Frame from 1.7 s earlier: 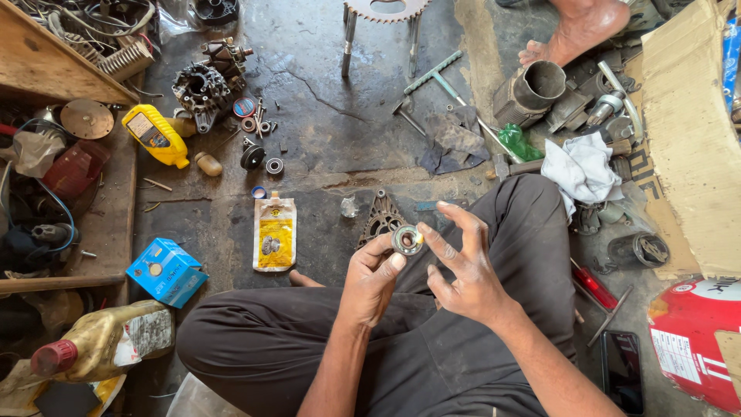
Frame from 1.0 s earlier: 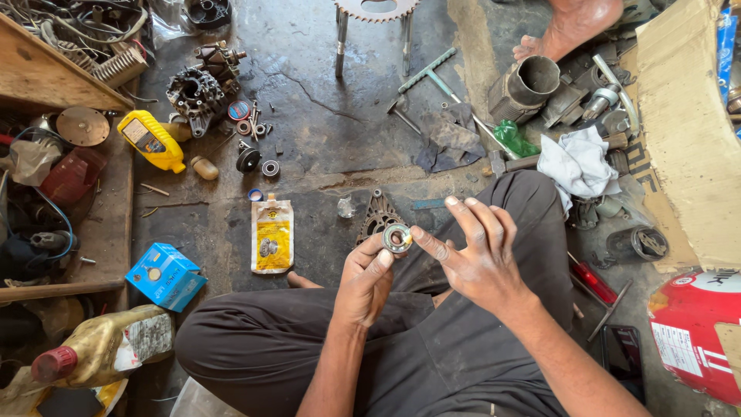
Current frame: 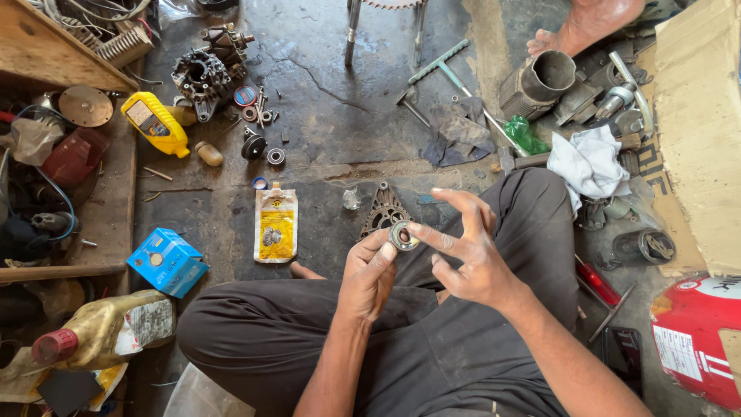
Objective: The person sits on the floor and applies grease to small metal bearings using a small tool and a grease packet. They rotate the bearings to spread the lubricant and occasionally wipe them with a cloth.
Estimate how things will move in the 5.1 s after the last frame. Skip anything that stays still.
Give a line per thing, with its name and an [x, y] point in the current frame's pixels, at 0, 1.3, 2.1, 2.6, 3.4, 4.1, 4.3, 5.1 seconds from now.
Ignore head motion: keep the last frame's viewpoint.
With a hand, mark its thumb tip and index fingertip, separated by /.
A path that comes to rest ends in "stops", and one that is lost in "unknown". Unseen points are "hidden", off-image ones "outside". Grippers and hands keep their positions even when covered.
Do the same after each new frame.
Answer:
left hand: [390, 246]/[401, 232] [405, 249]/[406, 228] [402, 248]/[405, 228] [407, 250]/[410, 231] [402, 247]/[404, 227] [401, 250]/[407, 231] [400, 251]/[407, 233] [402, 258]/[408, 236]
right hand: [439, 257]/[411, 230] [426, 262]/[430, 210] [455, 238]/[420, 222] [445, 257]/[417, 228] [445, 259]/[418, 235] [457, 234]/[423, 221] [461, 245]/[433, 223] [456, 254]/[429, 236]

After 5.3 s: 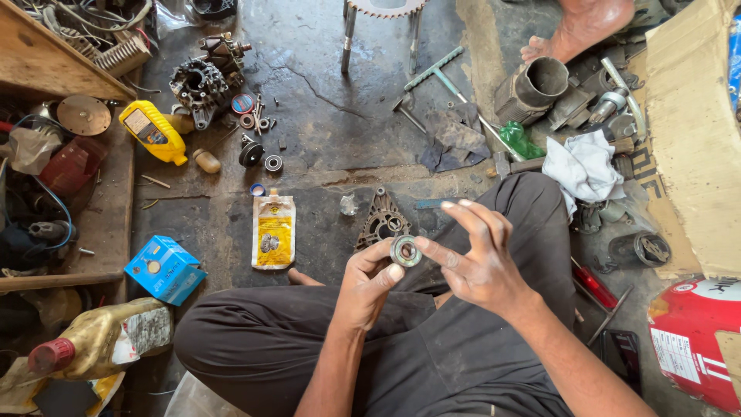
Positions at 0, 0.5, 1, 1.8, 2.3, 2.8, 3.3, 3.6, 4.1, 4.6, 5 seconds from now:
small metal ball bearing: [406, 251] [403, 244] [405, 245] [400, 244] [412, 252] [412, 255] [413, 248] [413, 249] [413, 251] [420, 254] [423, 253]
left hand: [402, 270]/[409, 245] [402, 268]/[402, 245] [406, 268]/[404, 247] [394, 264]/[400, 242] [394, 258]/[411, 248] [390, 254]/[414, 249] [399, 258]/[413, 250] [398, 261]/[415, 249] [400, 264]/[414, 250] [405, 267]/[420, 253] [409, 265]/[423, 253]
right hand: [450, 252]/[416, 241] [441, 273]/[410, 250] [437, 280]/[406, 255] [463, 260]/[439, 233] [446, 269]/[414, 264] [459, 267]/[429, 254] [453, 309]/[435, 241] [451, 323]/[424, 237] [434, 299]/[420, 245] [448, 287]/[428, 247] [463, 282]/[440, 245]

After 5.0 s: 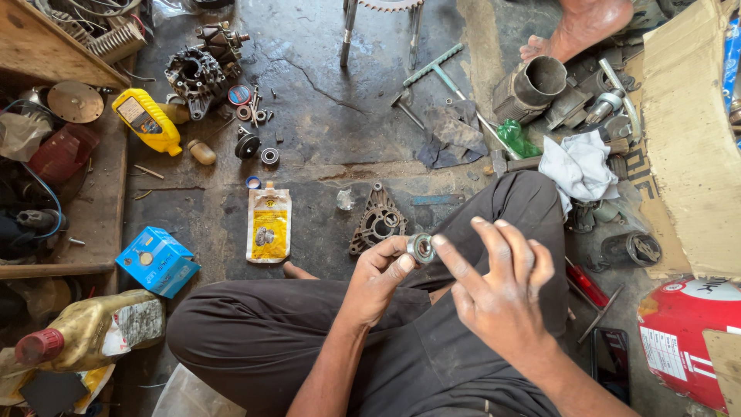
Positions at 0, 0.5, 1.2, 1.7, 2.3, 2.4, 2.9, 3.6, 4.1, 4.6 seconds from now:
small metal ball bearing: [423, 248] [416, 247] [404, 240] [366, 222] [336, 211] [335, 211] [332, 213] [354, 214] [361, 215] [379, 219]
white cloth: [578, 168] [578, 168] [578, 168] [570, 165] [550, 171] [552, 177] [525, 159] [524, 153] stops
black bearing seal ring: [390, 220] [390, 220] [390, 220] [390, 220] [390, 220] [390, 220] [390, 220] [379, 219] [376, 218] [370, 217]
left hand: [409, 259]/[423, 248] [401, 257]/[415, 244] [391, 252]/[406, 240] [354, 235]/[368, 220] [324, 223]/[340, 211] [323, 224]/[340, 211] [320, 225]/[338, 212] [341, 226]/[356, 214] [348, 226]/[365, 216] [368, 230]/[383, 220]
right hand: [462, 277]/[441, 240] [456, 272]/[425, 237] [475, 256]/[447, 225] [561, 180]/[570, 168] [561, 164]/[575, 181] [565, 166]/[577, 183] [540, 179]/[556, 161] [378, 229]/[381, 210] [386, 218]/[389, 197] [386, 229]/[391, 197]

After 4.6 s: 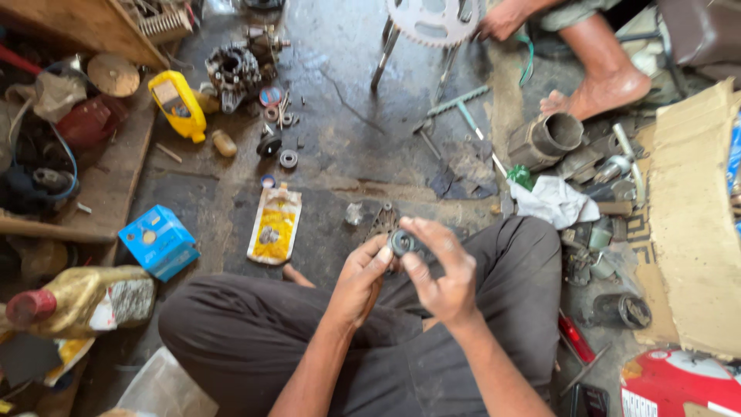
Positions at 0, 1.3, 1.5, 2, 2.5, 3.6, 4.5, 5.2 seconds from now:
small metal ball bearing: [402, 242] [416, 258] [414, 259] [411, 260] [416, 265] [427, 284] [428, 273] [437, 292]
black bearing seal ring: [402, 241] [415, 258] [414, 259] [411, 259] [416, 264] [427, 283] [428, 272] [438, 291]
left hand: [388, 251]/[402, 244] [400, 261]/[409, 253] [401, 263]/[408, 252] [398, 265]/[401, 258] [407, 269]/[408, 263] [414, 282]/[414, 278] [419, 275]/[416, 269] [425, 293]/[427, 288]
right hand: [408, 254]/[418, 224] [430, 258]/[423, 244] [429, 259]/[424, 245] [424, 264]/[417, 246] [425, 275]/[423, 248] [441, 289]/[427, 267] [440, 278]/[436, 252] [446, 285]/[436, 276]

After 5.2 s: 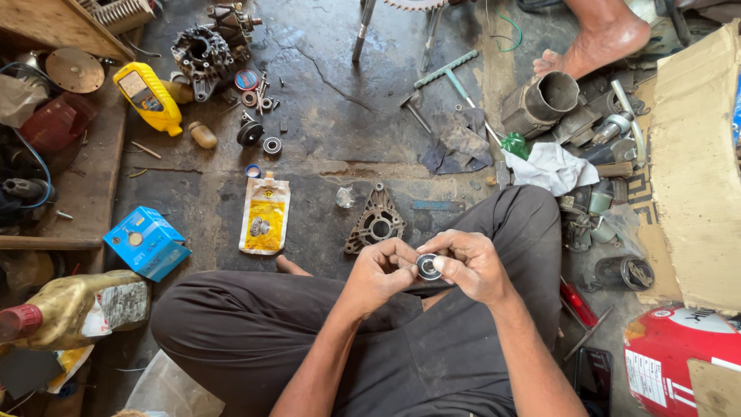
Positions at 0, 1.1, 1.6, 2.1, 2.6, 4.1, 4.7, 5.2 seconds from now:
small metal ball bearing: [428, 268] [422, 268] [417, 262] [428, 252] [427, 249] [380, 221] [386, 223] [376, 222]
dirty grey rag: [459, 144] [459, 144] [459, 144] [459, 144] [459, 144] [459, 144] [459, 144] [461, 128]
left hand: [416, 269]/[418, 264] [415, 265]/[420, 256] [417, 261]/[416, 256] [413, 255]/[422, 246] [418, 257]/[412, 232] [357, 216]/[375, 229] [364, 215]/[378, 230] [356, 220]/[372, 230]
right hand: [437, 260]/[426, 251] [439, 271]/[428, 234] [430, 269]/[425, 233] [439, 256]/[441, 221] [440, 252]/[442, 216] [431, 213]/[433, 193] [431, 200]/[433, 193] [457, 140]/[490, 112]

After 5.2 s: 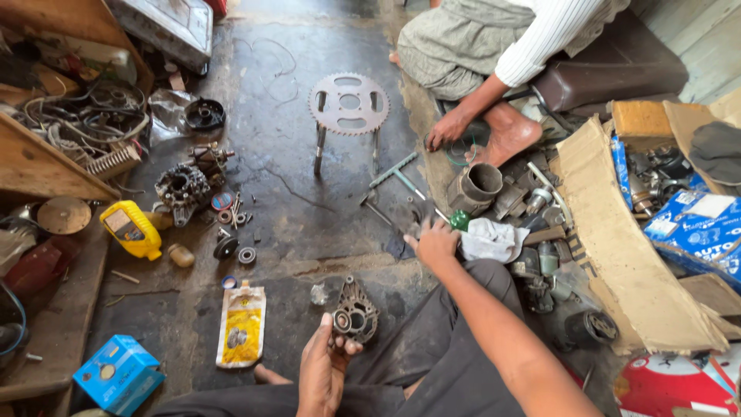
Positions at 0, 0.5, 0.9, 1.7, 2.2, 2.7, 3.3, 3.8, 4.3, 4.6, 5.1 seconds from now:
small metal ball bearing: [342, 321] [341, 321] [345, 321] [344, 313] [340, 316] [363, 317] [370, 321] [376, 329] [385, 333] [389, 336] [391, 340]
dirty grey rag: [408, 226] [408, 228] [399, 238] [395, 238] [406, 240] stops
short blue hacksaw blade: hidden hidden hidden hidden hidden [379, 318] [377, 321] [385, 331] [401, 336] [409, 337] hidden
left hand: [323, 321]/[339, 329] [323, 313]/[343, 316] [328, 312]/[345, 316] [329, 319]/[343, 322] [320, 314]/[339, 323] [349, 322]/[367, 324] [363, 329]/[374, 328] [372, 334]/[377, 336] [374, 335]/[380, 348] [376, 335]/[388, 345] [377, 337]/[392, 342]
right hand: [407, 236]/[429, 210] [419, 237]/[415, 225] [407, 231]/[419, 234] [407, 237]/[418, 236] [475, 281]/[475, 269] [388, 324]/[389, 316] [386, 331]/[386, 320] [391, 336]/[391, 327] [396, 338]/[395, 329] [399, 339]/[405, 327] [399, 339]/[405, 340]

